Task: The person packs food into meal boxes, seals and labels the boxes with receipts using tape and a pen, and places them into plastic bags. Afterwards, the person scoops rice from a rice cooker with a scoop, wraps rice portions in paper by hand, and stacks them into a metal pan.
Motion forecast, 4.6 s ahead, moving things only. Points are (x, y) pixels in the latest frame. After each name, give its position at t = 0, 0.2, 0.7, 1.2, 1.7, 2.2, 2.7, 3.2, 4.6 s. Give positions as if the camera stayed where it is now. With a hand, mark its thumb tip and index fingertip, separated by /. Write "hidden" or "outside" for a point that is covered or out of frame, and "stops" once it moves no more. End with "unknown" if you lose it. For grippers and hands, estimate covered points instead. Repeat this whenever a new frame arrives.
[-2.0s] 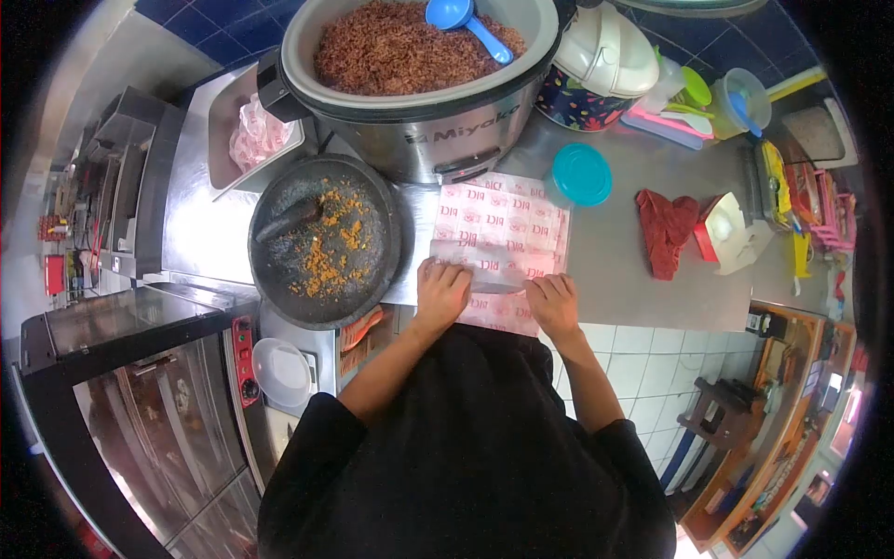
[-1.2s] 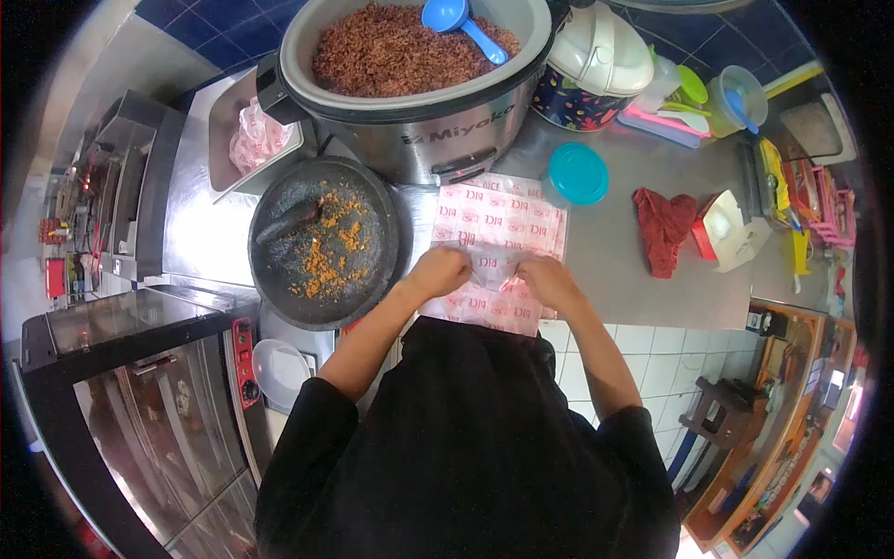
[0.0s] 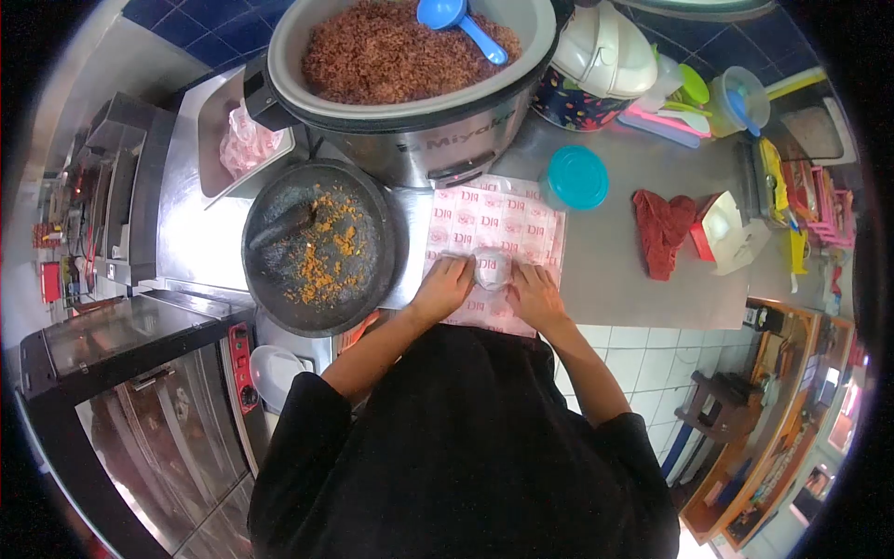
rice portion wrapped in pink printed paper: (490, 268) (496, 259) (510, 281) (453, 258) (215, 109) (250, 109) hidden hidden hidden
left hand: (468, 282)/(471, 260) (475, 272)/(477, 257) (479, 302)/(496, 283) (451, 271)/(431, 237) (224, 99)/(208, 120) (251, 96)/(245, 113) outside (516, 43)/(508, 42) (414, 2)/(413, 2)
right hand: (512, 288)/(515, 264) (510, 281)/(517, 256) (530, 245)/(501, 255) (474, 230)/(460, 219) (441, 251)/(456, 218) (436, 287)/(467, 234) (438, 286)/(461, 231) (446, 288)/(456, 235) (481, 133)/(557, 66)

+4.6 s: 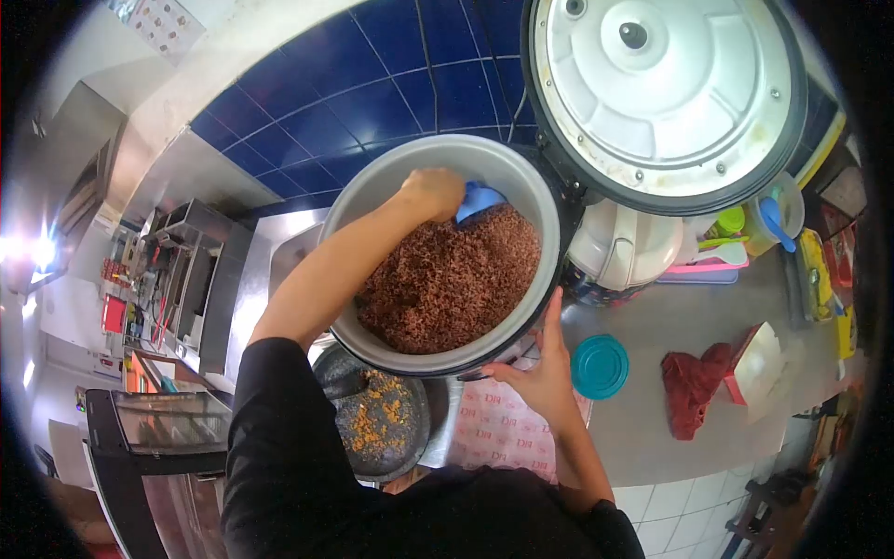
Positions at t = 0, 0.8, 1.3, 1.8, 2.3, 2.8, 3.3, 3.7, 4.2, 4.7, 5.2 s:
blue plastic rice scoop: (475, 201) (458, 314) (498, 201) (505, 241) (433, 317) (399, 245) (418, 277) (416, 220) (378, 281) (420, 313) (392, 185)
left hand: (439, 206)/(440, 202) (430, 306)/(441, 285) (458, 201)/(463, 181) (467, 245)/(472, 240) (395, 310)/(414, 285) (365, 254)/(366, 234) (392, 297)/(381, 288) (382, 259)/(381, 245) (352, 284)/(344, 279) (388, 321)/(362, 324) (354, 221)/(364, 172)

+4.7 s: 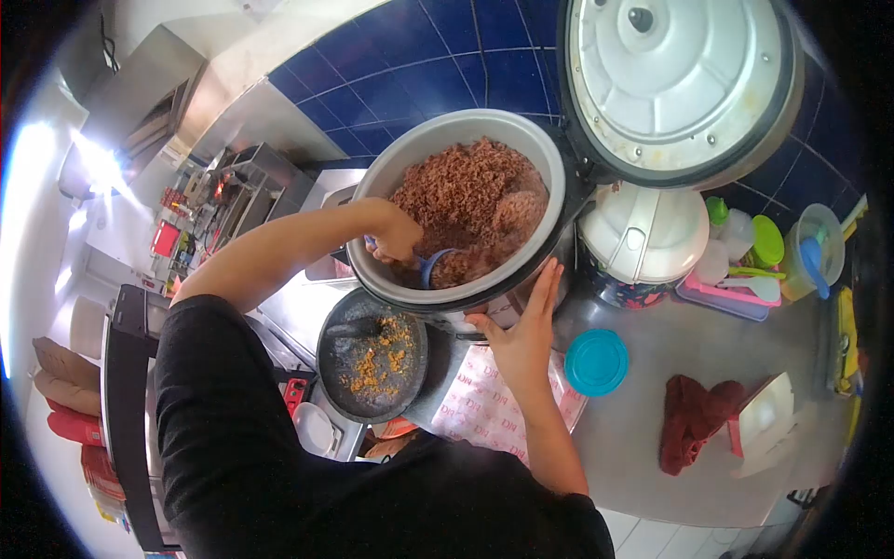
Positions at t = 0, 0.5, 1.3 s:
blue plastic rice scoop: (437, 267) (420, 146) (448, 213)
left hand: (401, 262)/(377, 259) (384, 165)/(398, 126) (415, 226)/(417, 221)

